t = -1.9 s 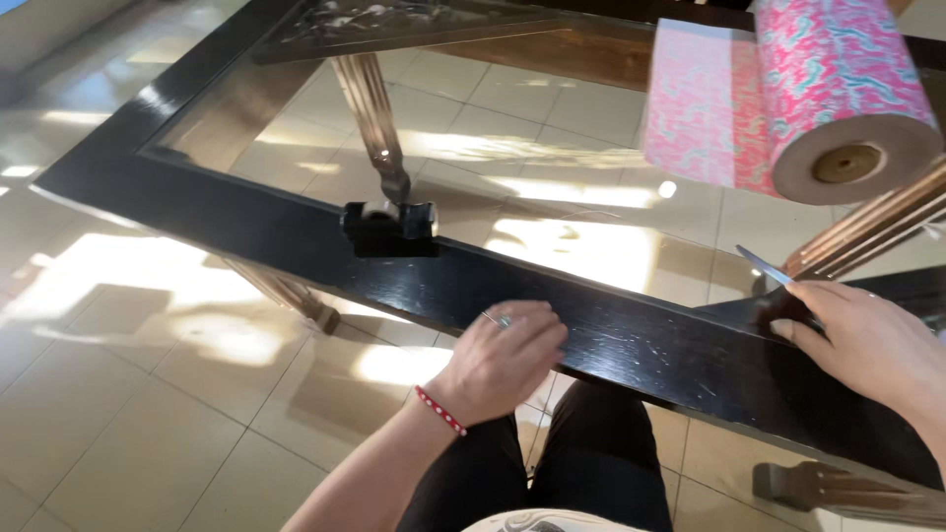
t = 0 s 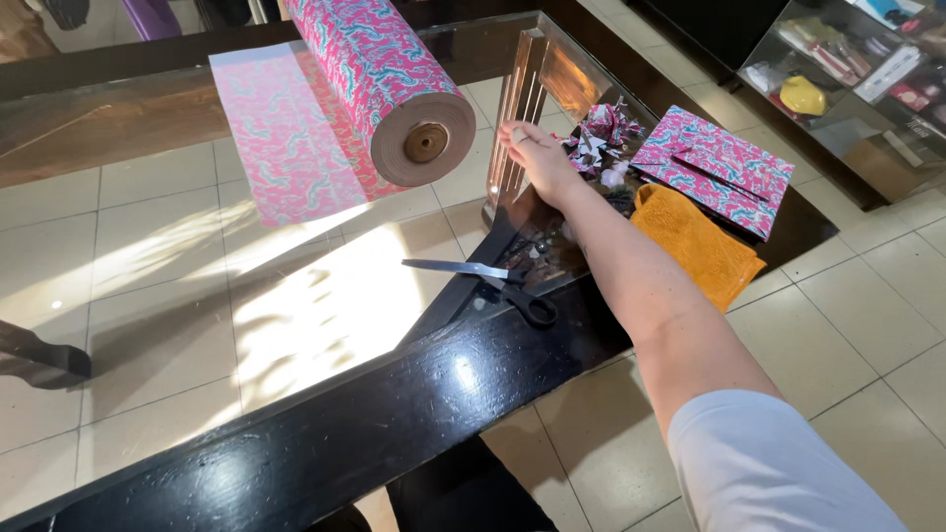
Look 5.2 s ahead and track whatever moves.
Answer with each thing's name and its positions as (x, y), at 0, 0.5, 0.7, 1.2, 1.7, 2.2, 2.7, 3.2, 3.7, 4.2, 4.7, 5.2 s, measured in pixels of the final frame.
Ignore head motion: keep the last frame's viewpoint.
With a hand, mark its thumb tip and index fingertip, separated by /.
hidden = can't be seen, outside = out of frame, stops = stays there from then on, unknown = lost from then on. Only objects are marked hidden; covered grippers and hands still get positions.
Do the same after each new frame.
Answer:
roll of pink patterned wrapping paper: (381, 81) (381, 81) (381, 81) (381, 81) (381, 77) (392, 74) (393, 79) (279, 108) (112, 149) (107, 144) (236, 110) (323, 89)
small pink paper scrap: (510, 136) (528, 147) (581, 180) hidden hidden hidden hidden hidden hidden hidden hidden hidden
right hand: (513, 128)/(502, 124) (532, 124)/(524, 156) (574, 178)/(581, 203) (444, 222)/(478, 231) (419, 143)/(444, 115) (433, 69)/(434, 88) (437, 85)/(433, 105) (304, 122)/(306, 128) (85, 177)/(156, 152) (102, 172)/(171, 151) (251, 84)/(266, 109) (363, 89)/(389, 79)

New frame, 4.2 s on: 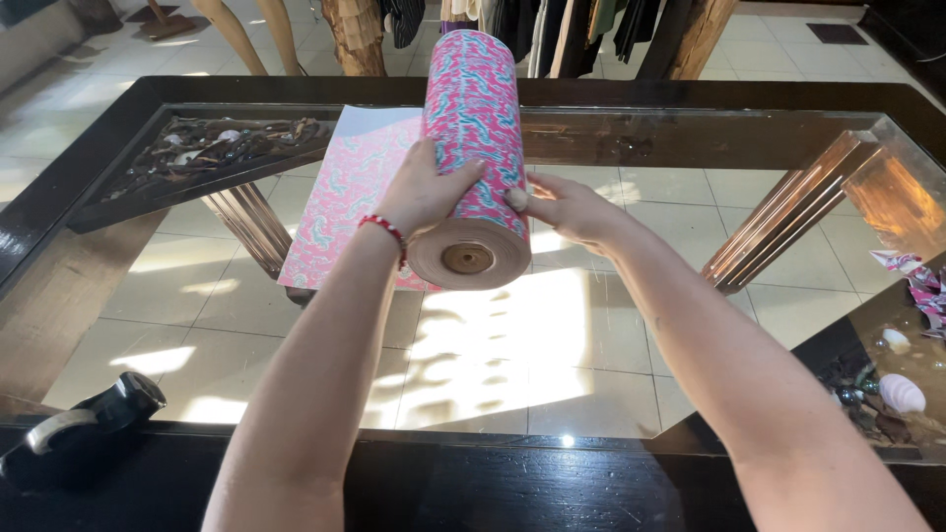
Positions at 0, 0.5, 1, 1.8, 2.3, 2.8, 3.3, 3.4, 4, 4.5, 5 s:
roll of pink patterned wrapping paper: (471, 155) (581, 153) (654, 150) (713, 138) (714, 136) (729, 146) (736, 159) (738, 168) (775, 178) (775, 178) hidden
black-handled scissors: (776, 401) (776, 401) (776, 401) (776, 401) (776, 401) (776, 401) (776, 401) (776, 401) (768, 394) (781, 408) (388, 447)
left hand: (490, 165)/(444, 149) (606, 129)/(575, 162) (676, 199)/(641, 190) (833, 206)/(790, 159) (847, 206)/(791, 158) (848, 240)/(785, 178) (797, 387)/(750, 274) (721, 442)/(688, 332) unknown
right hand: (488, 183)/(514, 172) (627, 141)/(608, 159) (706, 161)/(717, 154) (805, 195)/(776, 210) (848, 194)/(809, 215) (904, 185)/(822, 209) (887, 195)/(851, 229) (865, 210)/(836, 214) (774, 406)/(783, 366) (765, 416)/(779, 417) (396, 437)/(411, 457)

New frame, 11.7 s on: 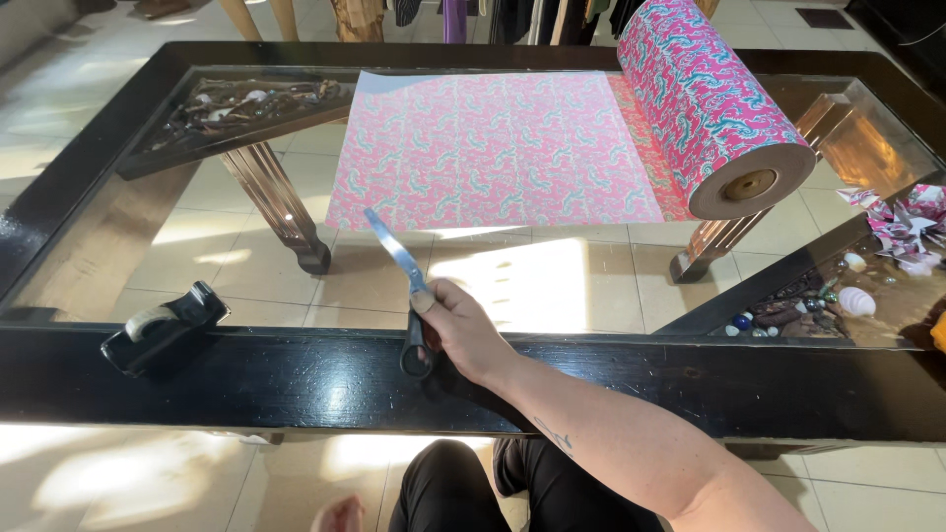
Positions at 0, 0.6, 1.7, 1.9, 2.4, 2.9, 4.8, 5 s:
black-handled scissors: (418, 291) (358, 345) (365, 331) (367, 333) (396, 312) (391, 309) (504, 198) (552, 231)
left hand: (349, 490)/(355, 485) (334, 301)/(371, 296) (350, 288)/(369, 283) (361, 290)/(374, 281) (378, 306)/(381, 291) (388, 305)/(388, 294) (535, 518)/(574, 491) (559, 491)/(595, 460)
right hand: (413, 296)/(414, 311) (386, 372)/(390, 340) (383, 373)/(376, 341) (386, 372)/(373, 341) (402, 333)/(394, 312) (400, 332)/(387, 320) (512, 229)/(503, 198) (547, 263)/(548, 249)

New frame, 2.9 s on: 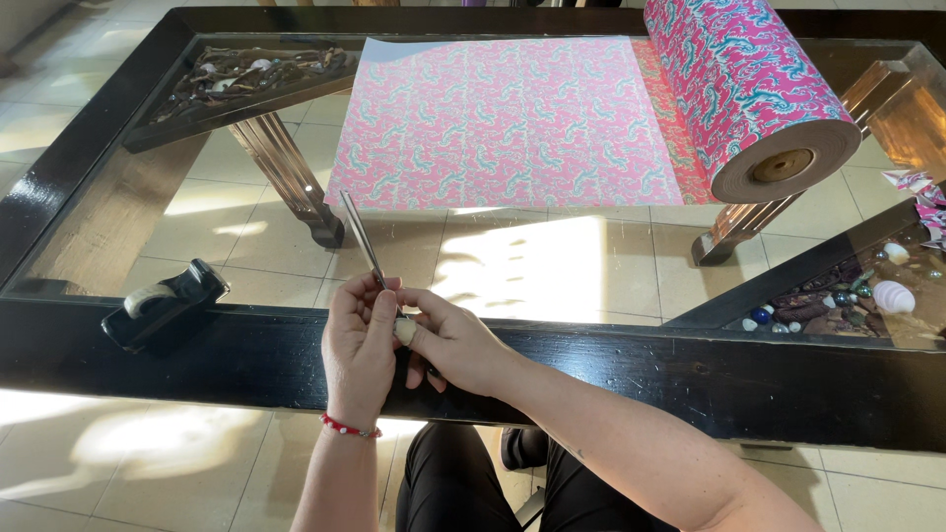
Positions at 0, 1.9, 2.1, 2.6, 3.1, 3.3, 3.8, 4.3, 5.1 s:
black-handled scissors: (387, 296) (506, 182) (559, 217) (580, 281) (556, 291) (544, 277) (555, 291) (596, 281) (570, 275)
left hand: (384, 292)/(385, 280) (526, 510)/(568, 485) (549, 488)/(588, 459) (559, 345)/(573, 337) (505, 236)/(519, 250) (540, 248)/(549, 259) (560, 266)/(566, 272) (600, 256)/(607, 268) (572, 258)/(581, 269)
right hand: (395, 320)/(384, 306) (513, 216)/(505, 183) (551, 251)/(554, 236) (579, 296)/(574, 288) (558, 296)/(550, 307) (550, 295)/(541, 307) (559, 310)/(561, 321) (602, 308)/(613, 319) (586, 301)/(592, 309)

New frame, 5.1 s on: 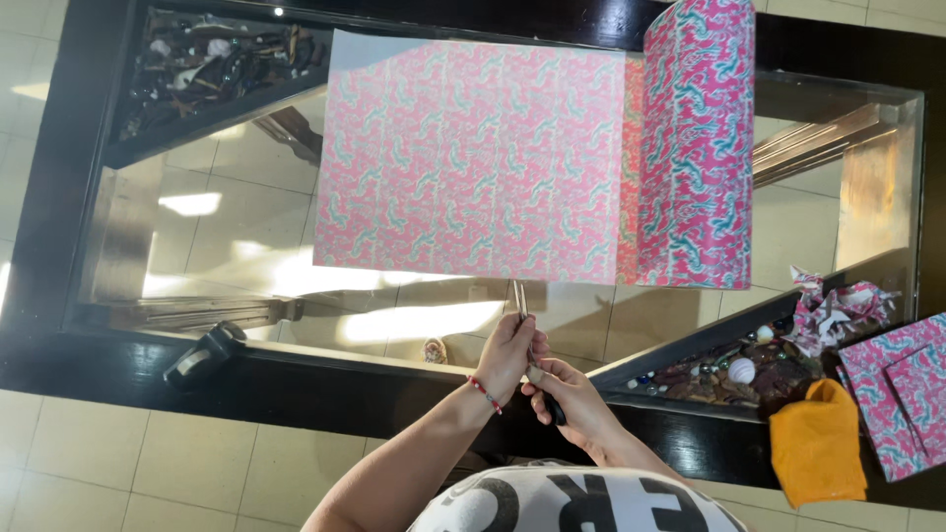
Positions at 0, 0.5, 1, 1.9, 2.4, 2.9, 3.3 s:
black-handled scissors: (525, 340) (457, 341) (484, 333) (502, 327) (513, 325) (515, 330) (524, 332)
left hand: (530, 323)/(536, 329) (463, 323)/(471, 327) (486, 312)/(492, 313) (504, 305)/(509, 306) (516, 307)/(520, 307) (518, 310)/(523, 311) (529, 312)/(533, 311)
right hand: (529, 372)/(534, 374) (459, 372)/(463, 374) (485, 361)/(488, 363) (495, 359)/(501, 357) (507, 357)/(510, 354) (507, 360)/(507, 360) (520, 357)/(524, 357)

